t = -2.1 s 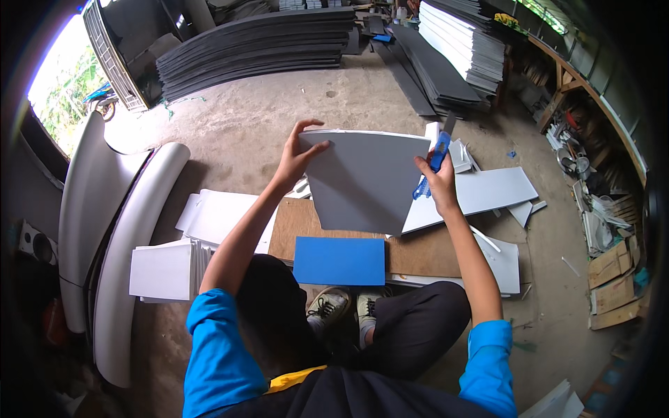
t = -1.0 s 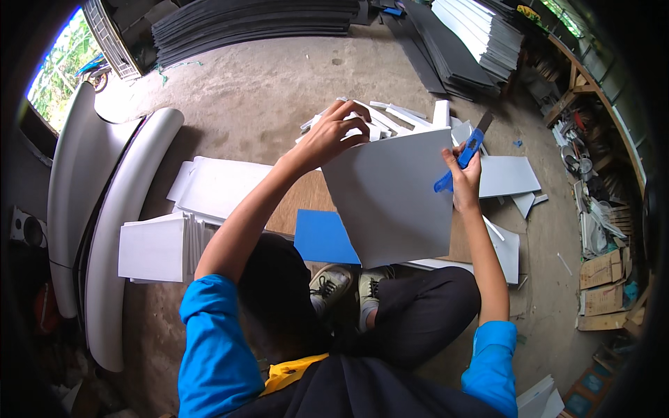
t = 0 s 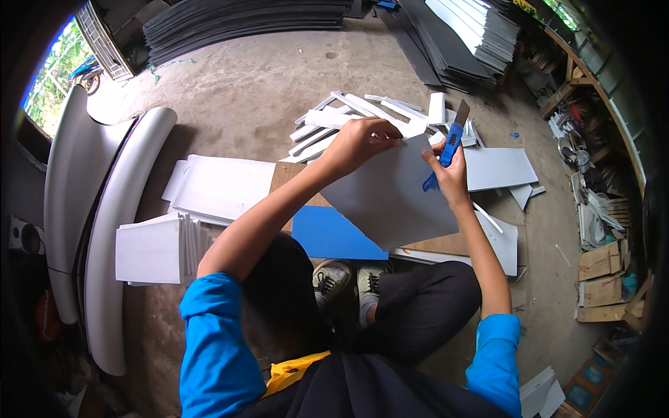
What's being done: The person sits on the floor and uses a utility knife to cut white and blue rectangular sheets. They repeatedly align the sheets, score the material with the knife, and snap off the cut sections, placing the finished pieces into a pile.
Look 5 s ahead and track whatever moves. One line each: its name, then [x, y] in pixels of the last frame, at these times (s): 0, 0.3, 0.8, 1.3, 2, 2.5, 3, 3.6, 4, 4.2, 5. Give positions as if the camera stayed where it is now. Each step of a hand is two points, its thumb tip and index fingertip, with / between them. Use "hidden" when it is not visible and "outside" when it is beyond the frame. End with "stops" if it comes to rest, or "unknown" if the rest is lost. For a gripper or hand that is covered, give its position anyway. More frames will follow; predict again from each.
white rectangular foam sheet: [395, 192] [396, 192] [389, 208] [393, 212] [390, 193] [366, 145] [348, 170] [378, 203] [404, 199] [398, 198] [345, 184]
blue rectangular template sheet: [339, 234] [339, 234] [339, 234] [339, 234] [339, 234] [339, 234] [339, 234] [339, 234] [340, 232] [351, 232] [259, 146]
blue utility knife: [451, 146] [446, 147] [440, 152] [430, 153] [440, 145] [423, 173] [426, 204] [443, 207] [465, 227] [461, 220] [410, 190]
long white foam sheet: [481, 169] [481, 169] [481, 169] [481, 169] [481, 169] [481, 169] [454, 168] [441, 160] stops
left hand: [394, 145]/[397, 137] [396, 144]/[395, 138] [396, 144]/[393, 136] [389, 124]/[393, 131] [353, 137]/[354, 126] [318, 159]/[315, 163] [306, 180]/[304, 176] [315, 204]/[303, 191] [315, 231]/[290, 207] [320, 225]/[298, 203] [192, 155]/[198, 155]
right hand: [424, 153]/[437, 144] [419, 156]/[433, 145] [417, 160]/[429, 148] [410, 169]/[421, 155] [418, 148]/[432, 142] [418, 157]/[419, 158] [421, 199]/[428, 201] [425, 211]/[432, 213] [449, 223]/[456, 226] [445, 217]/[451, 220] [399, 193]/[405, 194]

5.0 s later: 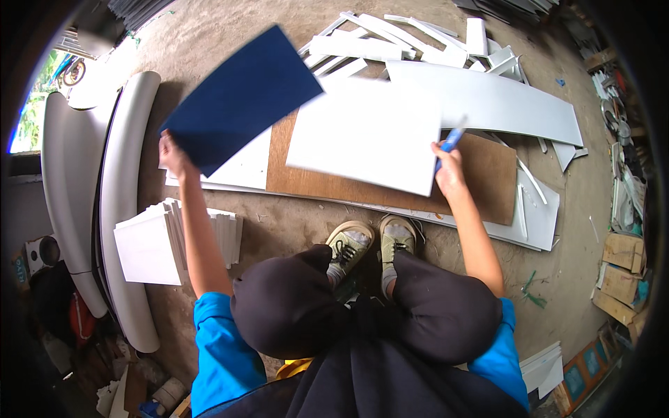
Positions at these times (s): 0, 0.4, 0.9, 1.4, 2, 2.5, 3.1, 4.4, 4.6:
white rectangular foam sheet: [365, 134] [351, 147] [351, 147] [351, 145] [325, 142] stops
blue rectangular template sheet: [243, 100] [359, 157] [350, 156] [351, 154] [331, 153] stops
blue utility knife: [450, 143] [449, 158] [427, 144] [454, 164] stops
left hand: [165, 131]/[174, 126] [305, 117]/[301, 119] [307, 159]/[286, 142] [302, 157]/[283, 140] [284, 170]/[263, 156] [284, 174]/[264, 160] [312, 167]/[279, 141] [295, 171]/[265, 154] [292, 178]/[267, 161]
right hand: [435, 143]/[442, 144] [437, 158]/[439, 153] [414, 146]/[421, 142] [413, 155]/[420, 148] [391, 146]/[400, 133] [394, 148]/[401, 136] [393, 144]/[402, 133] [388, 148]/[400, 136] [390, 154]/[404, 140]

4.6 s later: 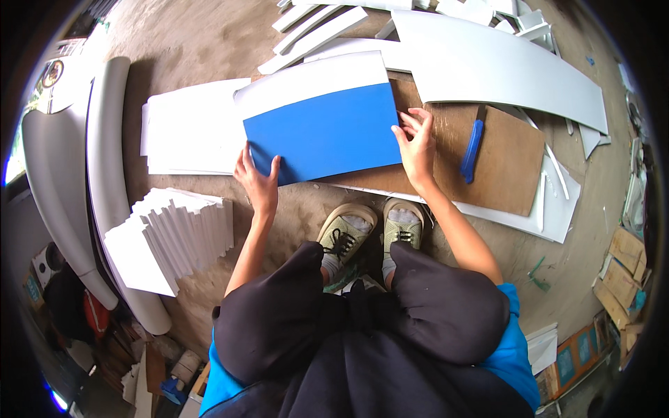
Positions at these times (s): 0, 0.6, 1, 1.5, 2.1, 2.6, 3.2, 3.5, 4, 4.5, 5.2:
white rectangular foam sheet: [318, 115] [327, 106] [327, 106] [327, 106] [327, 106] [327, 106] [327, 106] [327, 106] [334, 109] [340, 105] [352, 119]
blue rectangular template sheet: [323, 132] [338, 117] [331, 118] [332, 119] [332, 119] [330, 121] [334, 115] [332, 120] [333, 122] [335, 119] [343, 125]
left hand: [278, 158]/[246, 142] [287, 171]/[263, 141] [285, 164]/[269, 131] [284, 162]/[269, 132] [321, 165]/[301, 119] [400, 167]/[392, 115] [298, 141]/[254, 121] [295, 143]/[246, 128] [290, 140]/[284, 119] [290, 107]/[264, 89] [308, 93]/[279, 89]
right hand: [395, 128]/[413, 112] [413, 127]/[427, 112] [414, 126]/[428, 111] [413, 126]/[425, 110] [407, 127]/[416, 112] [404, 133]/[416, 118] [404, 144]/[418, 127] [403, 143]/[417, 125] [394, 96]/[408, 68] [399, 94]/[403, 73] [418, 143]/[423, 131]

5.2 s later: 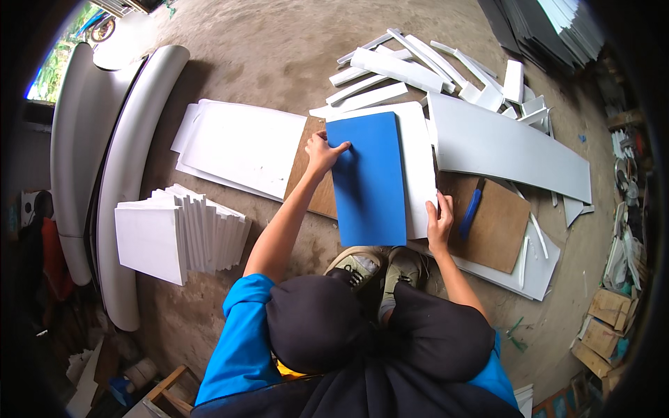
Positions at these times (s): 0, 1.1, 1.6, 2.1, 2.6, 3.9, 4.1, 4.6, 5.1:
white rectangular foam sheet: [383, 173] [385, 182] [364, 194] stops
blue rectangular template sheet: [369, 179] [372, 166] [355, 181] stops
blue utility knife: [471, 209] [471, 209] [471, 209] [471, 209] [472, 214] [504, 228] [476, 201] [434, 173] [417, 168]
left hand: [349, 145]/[323, 135] [411, 137]/[406, 92] [387, 168]/[384, 141] [386, 164]/[401, 152] [388, 165]/[394, 147] [509, 192]/[503, 188] [475, 165]/[470, 162] [402, 185]/[409, 160] [405, 187]/[403, 145]
right hand: [430, 201]/[435, 193] [435, 122]/[438, 111] [408, 161]/[417, 158] [453, 176]/[460, 170] [469, 218]/[474, 211] [496, 223]/[485, 210] [474, 200]/[468, 192] [429, 176]/[434, 176] [417, 176]/[423, 176]

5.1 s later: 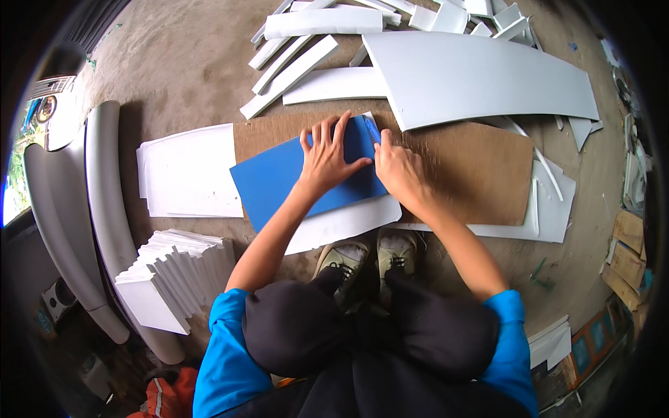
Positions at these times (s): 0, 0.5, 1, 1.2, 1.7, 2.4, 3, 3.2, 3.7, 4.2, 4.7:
blue utility knife: [375, 136] [369, 128] [366, 124] [366, 125] [364, 121] [395, 190] [366, 118] [365, 120] [397, 189] [374, 122] [372, 127]
left hand: [369, 162]/[350, 115] [364, 153]/[338, 113] [354, 131]/[337, 110] [354, 131]/[341, 111] [357, 133]/[346, 116] [359, 128]/[344, 110] stops
right hand: [378, 146]/[387, 142] [370, 140]/[378, 136] [368, 136]/[377, 136] [371, 136]/[377, 131] [364, 128]/[375, 126] [399, 199]/[407, 197] [368, 125]/[376, 115] [367, 128]/[373, 117] [399, 199]/[404, 193] [377, 132]/[384, 125] [368, 129]/[376, 126]

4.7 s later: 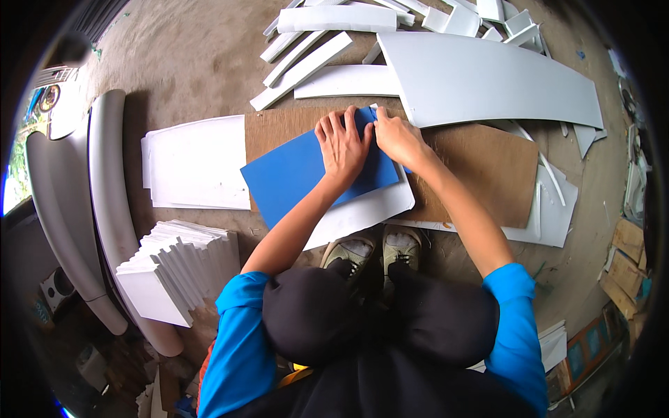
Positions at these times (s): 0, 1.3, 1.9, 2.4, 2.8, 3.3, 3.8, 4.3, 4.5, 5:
blue utility knife: [380, 123] [384, 103] [377, 117] [404, 190] [383, 104] [371, 105] [399, 188] [402, 123] [369, 99] [367, 103]
left hand: [369, 126]/[352, 108] [356, 105]/[342, 89] [356, 102]/[340, 90] [356, 98]/[340, 88] [353, 100]/[341, 91] [356, 99]/[342, 89] [356, 99]/[340, 88] [343, 94]/[335, 94] stops
right hand: [378, 125]/[385, 122] [387, 114]/[394, 110] [374, 116]/[380, 112] [406, 198]/[412, 192] [385, 116]/[393, 110] [367, 101]/[375, 99] [403, 198]/[408, 193] [403, 135]/[411, 133] [371, 105]/[379, 103] [371, 114]/[377, 110]

